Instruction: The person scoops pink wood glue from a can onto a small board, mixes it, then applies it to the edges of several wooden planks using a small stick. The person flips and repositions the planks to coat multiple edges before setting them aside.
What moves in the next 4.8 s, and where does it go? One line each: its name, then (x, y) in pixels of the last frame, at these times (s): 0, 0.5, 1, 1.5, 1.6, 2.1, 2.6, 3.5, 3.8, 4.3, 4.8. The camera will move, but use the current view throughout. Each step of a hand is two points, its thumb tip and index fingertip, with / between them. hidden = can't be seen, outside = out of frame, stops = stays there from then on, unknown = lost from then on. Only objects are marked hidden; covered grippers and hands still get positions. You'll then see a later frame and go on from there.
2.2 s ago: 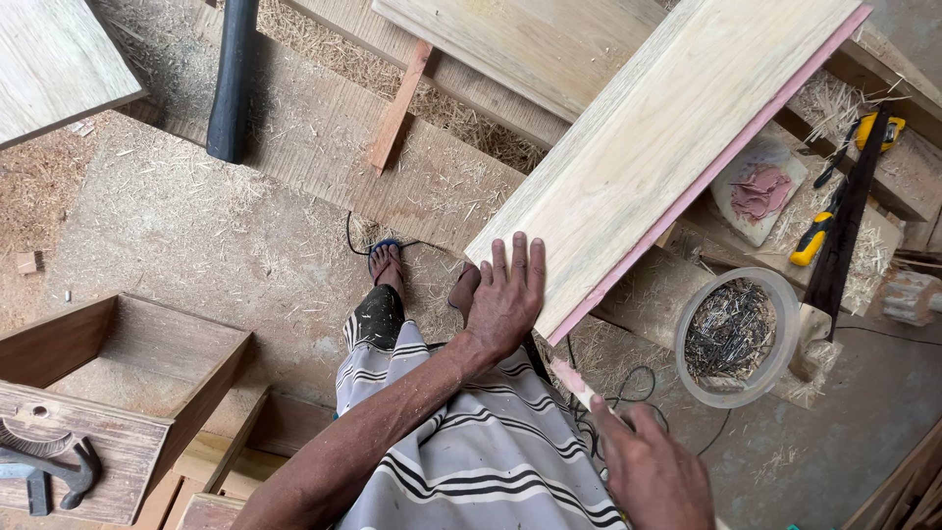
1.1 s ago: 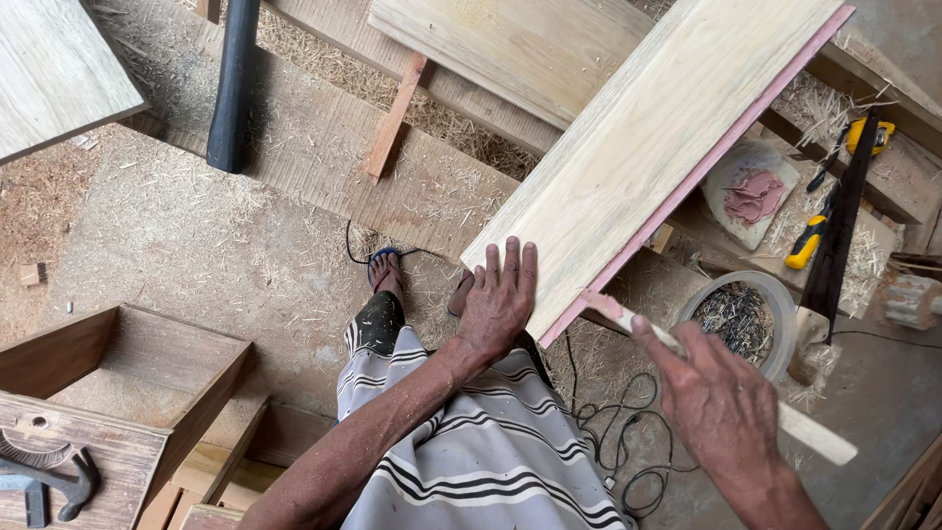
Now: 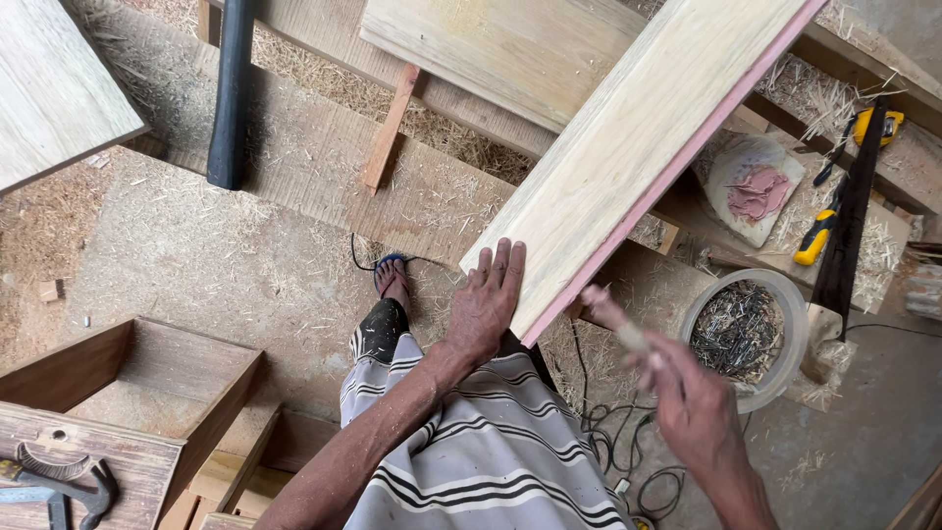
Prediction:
light wooden plank with pink-coated edge: (640, 147) (632, 139) (618, 128) (612, 136) (606, 137) (617, 144) (617, 180) (627, 168) (625, 171) (627, 170) (629, 160)
thin wooden glue stick: (636, 342) (618, 331) (597, 301) (695, 255) (704, 254) (680, 252) (742, 229) (712, 262) (803, 249) (867, 214) (728, 211)
left hand: (494, 303)/(515, 242) (479, 305)/(506, 232) (495, 294)/(505, 228) (516, 297)/(514, 237) (507, 289)/(513, 234) (534, 288)/(539, 237) (487, 272)/(519, 235) (493, 277)/(512, 224) (486, 278)/(507, 226) (488, 283)/(511, 226) (501, 276)/(507, 218)
right hand: (651, 364)/(631, 331) (628, 350)/(612, 333) (615, 294)/(596, 279) (716, 250)/(714, 223) (724, 246)/(725, 219) (704, 241)/(703, 229) (757, 241)/(771, 208) (722, 279)/(725, 238) (778, 237)/(761, 201) (842, 188)/(841, 161) (743, 225)/(731, 203)

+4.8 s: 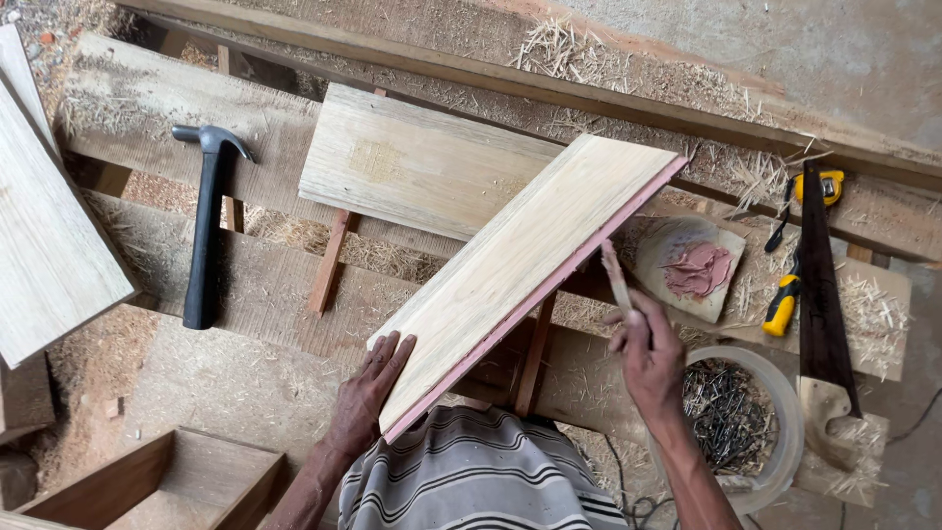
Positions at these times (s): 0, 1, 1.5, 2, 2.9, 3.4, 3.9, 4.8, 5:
light wooden plank with pink-coated edge: (523, 268) (426, 304) (442, 288) (437, 268) (430, 257) (438, 252) (443, 252) (500, 278) (496, 280)
thin wooden glue stick: (626, 306) (665, 331) (665, 331) (665, 331) (665, 331) (665, 331) (665, 331) (671, 312) (658, 326)
left hand: (412, 391)/(409, 337) (250, 272)/(249, 267) (327, 212)/(298, 207) (329, 186)/(295, 171) (332, 171)/(308, 167) (343, 179)/(306, 160) (345, 168)/(315, 165) (553, 278)/(539, 231) (552, 278)/(538, 236)
right hand: (624, 325)/(613, 303) (625, 312)/(613, 297) (567, 290)/(568, 295) (559, 266)/(565, 291) (552, 260)/(551, 272) (568, 248)/(587, 241) (574, 243)/(580, 258) (666, 322)/(700, 306) (668, 336)/(685, 319)

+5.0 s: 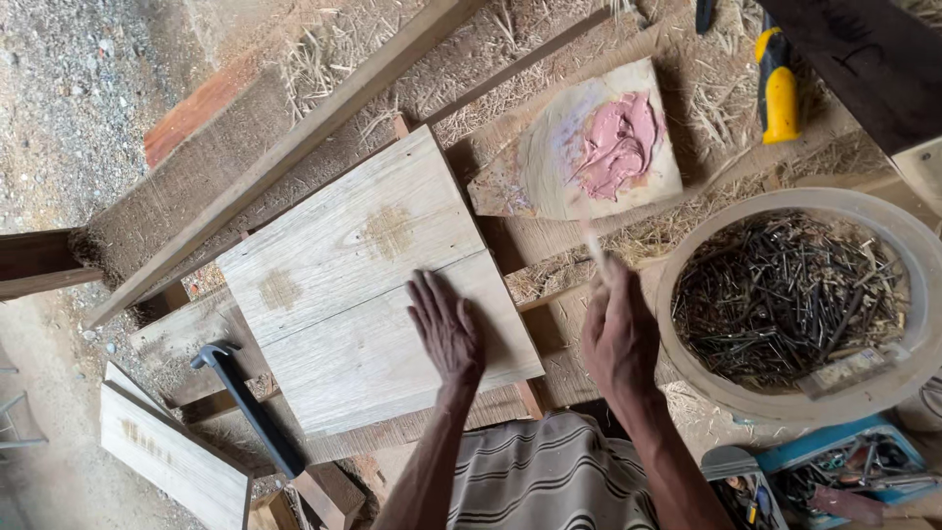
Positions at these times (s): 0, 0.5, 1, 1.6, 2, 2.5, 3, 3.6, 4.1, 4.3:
light wooden plank with pink-coated edge: (400, 349) (389, 346) (398, 349) (401, 335) (385, 341) (394, 362) (396, 381) (354, 399) (407, 371) (395, 372)
thin wooden glue stick: (601, 262) (515, 300) (584, 284) (562, 279) (547, 288) (561, 304) (597, 314) (557, 343) (629, 293) (612, 298)
left hand: (460, 295)/(420, 266) (475, 296)/(434, 268) (468, 318)/(434, 267) (260, 333)/(281, 339) (249, 333)/(270, 351) (254, 366)/(273, 390) (233, 419)/(271, 416) (235, 454)/(243, 441) (298, 461)/(303, 442) (291, 465)/(296, 439)
right hand: (599, 282)/(606, 248) (521, 312)/(513, 294) (549, 278)/(551, 262) (523, 264)/(532, 263) (497, 260)/(513, 264) (509, 282)/(526, 270) (556, 303)/(567, 313) (511, 334)/(509, 296) (572, 292)/(568, 265) (596, 338)/(581, 319)

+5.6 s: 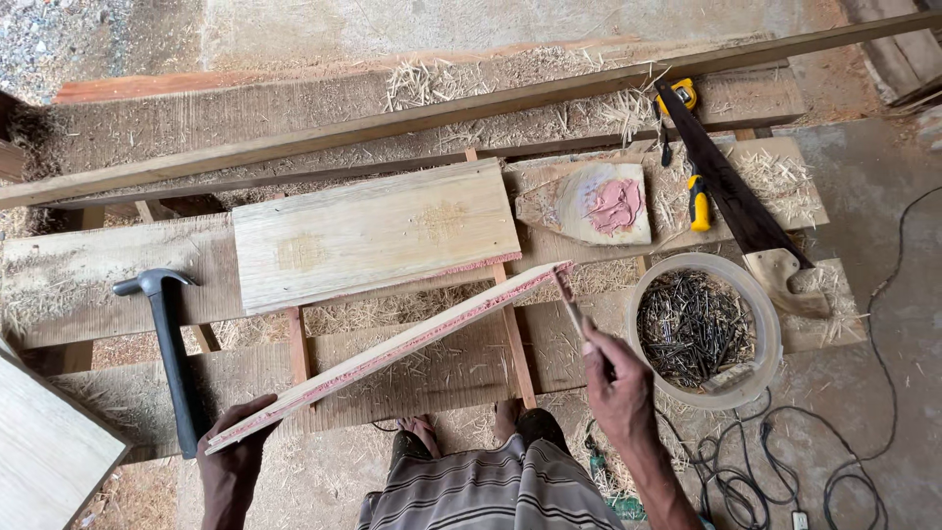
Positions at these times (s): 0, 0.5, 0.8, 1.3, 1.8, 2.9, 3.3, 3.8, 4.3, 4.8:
light wooden plank with pink-coated edge: (393, 350) (390, 349) (389, 348) (372, 355) (388, 344) (404, 340) (406, 338) stops
thin wooden glue stick: (584, 333) (630, 330) (548, 355) (632, 260) (621, 303) (522, 370) (505, 361) (588, 332) (490, 365) (534, 358)
right hand: (589, 352)/(587, 326) (628, 340)/(632, 312) (555, 375)/(545, 354) (628, 269)/(628, 245) (619, 314)/(610, 286) (529, 391)/(523, 359) (504, 383)/(501, 354) (579, 352)/(586, 312) (482, 387)/(480, 349) (537, 385)/(536, 345)

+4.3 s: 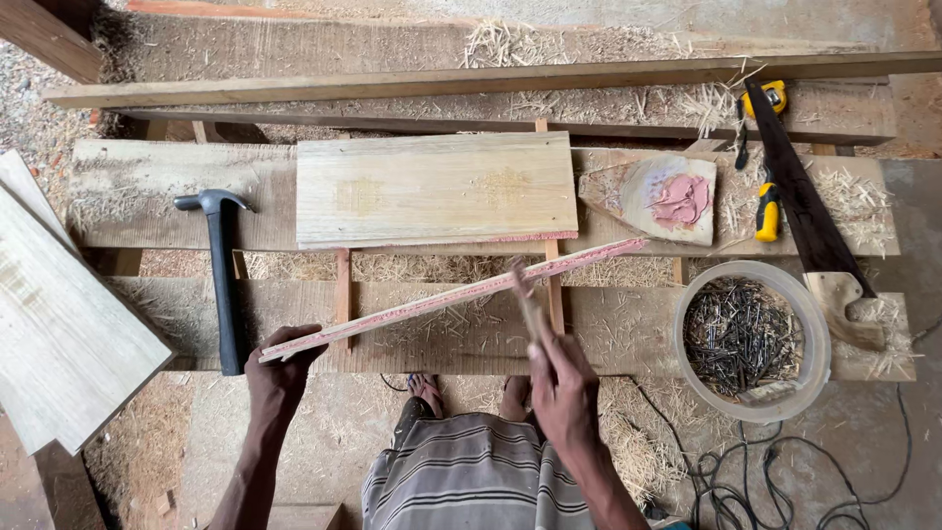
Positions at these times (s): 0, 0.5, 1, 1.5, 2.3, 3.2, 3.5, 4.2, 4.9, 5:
light wooden plank with pink-coated edge: (453, 297) (455, 298) (460, 294) (459, 289) (467, 291) (467, 294) (472, 286) (470, 291) (442, 294) (431, 295)
thin wooden glue stick: (539, 336) (584, 336) (491, 362) (537, 346) (489, 364) (475, 363) (442, 392) (490, 359) (515, 355) (679, 292)
right hand: (526, 356)/(531, 318) (581, 364)/(588, 324) (499, 376)/(497, 336) (535, 383)/(540, 341) (486, 359)/(472, 358) (466, 391)/(467, 355) (449, 404)/(444, 367) (494, 390)/(493, 363) (550, 380)/(543, 339) (678, 323)/(678, 289)

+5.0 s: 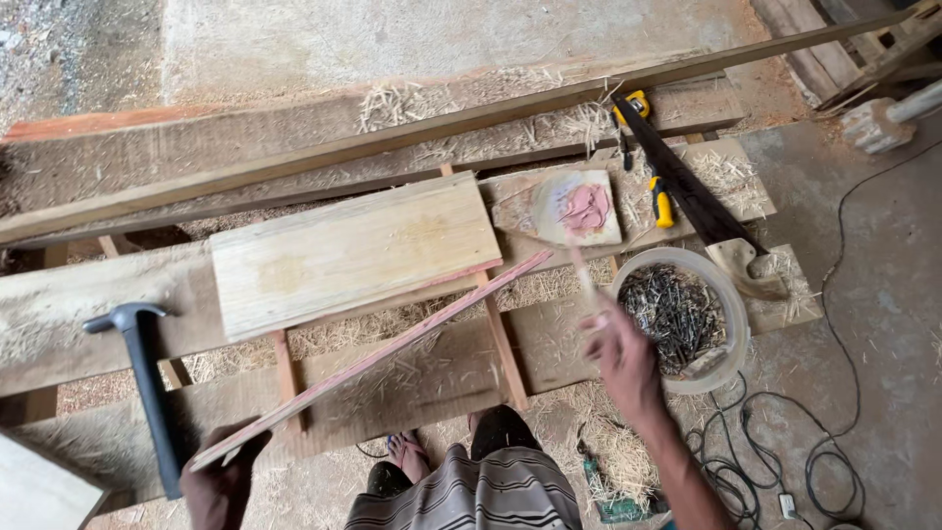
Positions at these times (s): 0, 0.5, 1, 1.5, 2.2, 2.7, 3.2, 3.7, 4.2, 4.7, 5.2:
light wooden plank with pink-coated edge: (374, 356) (405, 369) (429, 372) (406, 380) (453, 315) (429, 308) (432, 310) stops
thin wooden glue stick: (592, 297) (619, 247) (641, 245) (612, 229) (574, 314) (421, 391) (424, 422) (409, 412) (430, 383) (392, 419) (380, 423)
left hand: (265, 436)/(255, 423) (273, 460)/(265, 432) (299, 477)/(287, 443) (294, 446)/(279, 430) (315, 409)/(309, 397) (305, 403)/(310, 394) (304, 400)/(317, 392) (306, 404)/(317, 392) stops
right hand: (598, 326)/(591, 295) (633, 260)/(622, 247) (663, 257)/(652, 245) (622, 234)/(615, 223) (585, 334)/(567, 304) (424, 428)/(421, 393) (436, 437)/(432, 409) (415, 430)/(413, 396) (428, 425)/(429, 391) (394, 462)/(389, 427) (393, 448)/(392, 407)

